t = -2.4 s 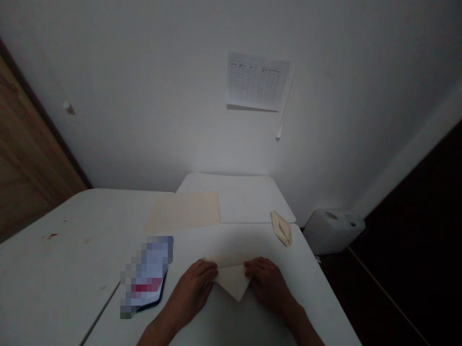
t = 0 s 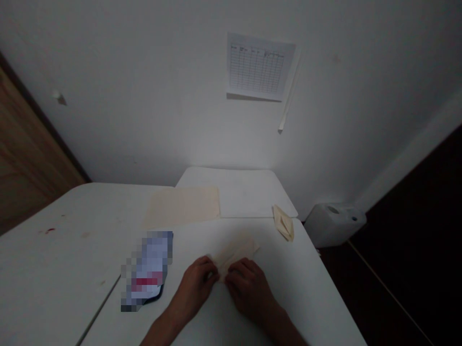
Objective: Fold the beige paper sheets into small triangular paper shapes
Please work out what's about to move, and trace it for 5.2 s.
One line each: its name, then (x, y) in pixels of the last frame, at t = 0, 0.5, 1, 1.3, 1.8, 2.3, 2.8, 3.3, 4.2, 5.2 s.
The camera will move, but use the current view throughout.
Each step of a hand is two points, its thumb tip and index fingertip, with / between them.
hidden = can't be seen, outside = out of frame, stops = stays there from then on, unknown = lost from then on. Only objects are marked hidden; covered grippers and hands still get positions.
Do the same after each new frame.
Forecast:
beige triangular folded paper: (230, 260) (229, 261) (228, 261) (228, 262) (228, 262) (228, 264) (233, 270) (236, 254) (239, 254) (238, 250)
left hand: (215, 274)/(217, 282) (213, 278)/(217, 282) (207, 297)/(221, 284) (203, 297)/(213, 283) (201, 296)/(212, 285) (202, 294)/(211, 283) (197, 286)/(206, 278) (236, 278)/(241, 267) (236, 272)/(240, 280) (245, 260)/(244, 264)
right hand: (229, 282)/(228, 285) (228, 287)/(222, 287) (227, 287)/(217, 283) (227, 288)/(218, 285) (225, 289)/(216, 282) (231, 288)/(224, 285) (255, 268)/(245, 262) (254, 271)/(241, 261) (256, 264)/(251, 267) (257, 265)/(250, 263)

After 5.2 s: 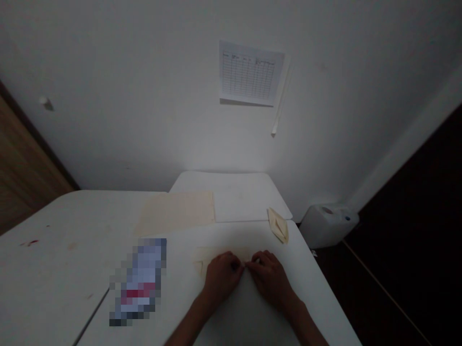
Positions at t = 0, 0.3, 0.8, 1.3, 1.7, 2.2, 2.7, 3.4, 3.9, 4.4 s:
beige triangular folded paper: (234, 256) (235, 255) (235, 256) (235, 258) (236, 258) (231, 266) (223, 275) stops
left hand: (241, 266)/(240, 270) (239, 263)/(238, 268) (238, 266)/(241, 272) (238, 270)/(240, 276) (237, 269)/(240, 276) (216, 273)/(233, 262) (197, 269)/(206, 255) (194, 273)/(207, 275) (206, 286)/(210, 277) (202, 288)/(219, 273)
right hand: (253, 270)/(245, 268) (254, 273)/(244, 268) (254, 275)/(244, 269) (253, 275)/(241, 270) (255, 268)/(248, 264) (247, 262)/(244, 242) (247, 260)/(242, 259) (249, 263)/(243, 264) (257, 271)/(246, 269) (237, 271)/(228, 266)

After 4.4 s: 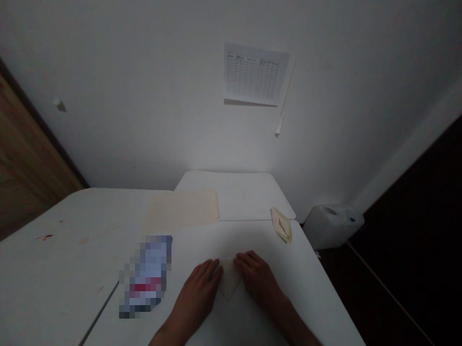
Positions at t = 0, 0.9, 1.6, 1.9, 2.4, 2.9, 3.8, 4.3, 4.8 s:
beige triangular folded paper: (229, 274) (228, 274) (228, 273) (231, 276) (233, 253) (234, 262) (237, 263) (226, 265) (224, 264)
left hand: (206, 284)/(223, 270) (212, 275)/(215, 271) (208, 268)/(214, 263) (211, 266)/(212, 269) (211, 265)/(218, 266) (210, 288)/(222, 278) (211, 293)/(221, 278) (208, 299)/(219, 281) (209, 271)/(207, 259)
right hand: (240, 268)/(232, 264) (247, 266)/(243, 267) (245, 262)/(243, 262) (249, 258)/(248, 260) (254, 258)/(251, 261) (253, 276)/(249, 269) (266, 280)/(263, 264) (231, 282)/(224, 268) (230, 276)/(225, 272)

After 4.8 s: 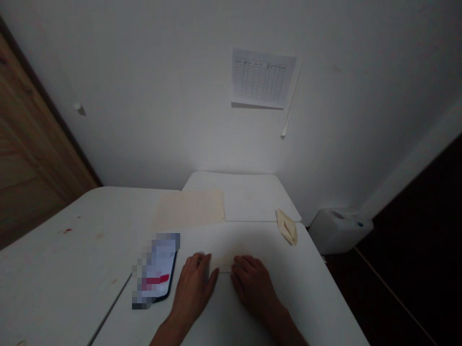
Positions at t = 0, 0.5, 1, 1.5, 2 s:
left hand: (214, 269)/(213, 258) (216, 267)/(218, 266) (213, 272)/(222, 275) (204, 292)/(221, 275) (209, 291)/(219, 278)
right hand: (235, 275)/(230, 271) (230, 265)/(231, 268) (229, 265)/(220, 262) (227, 270)/(218, 266) (230, 268)/(221, 263)

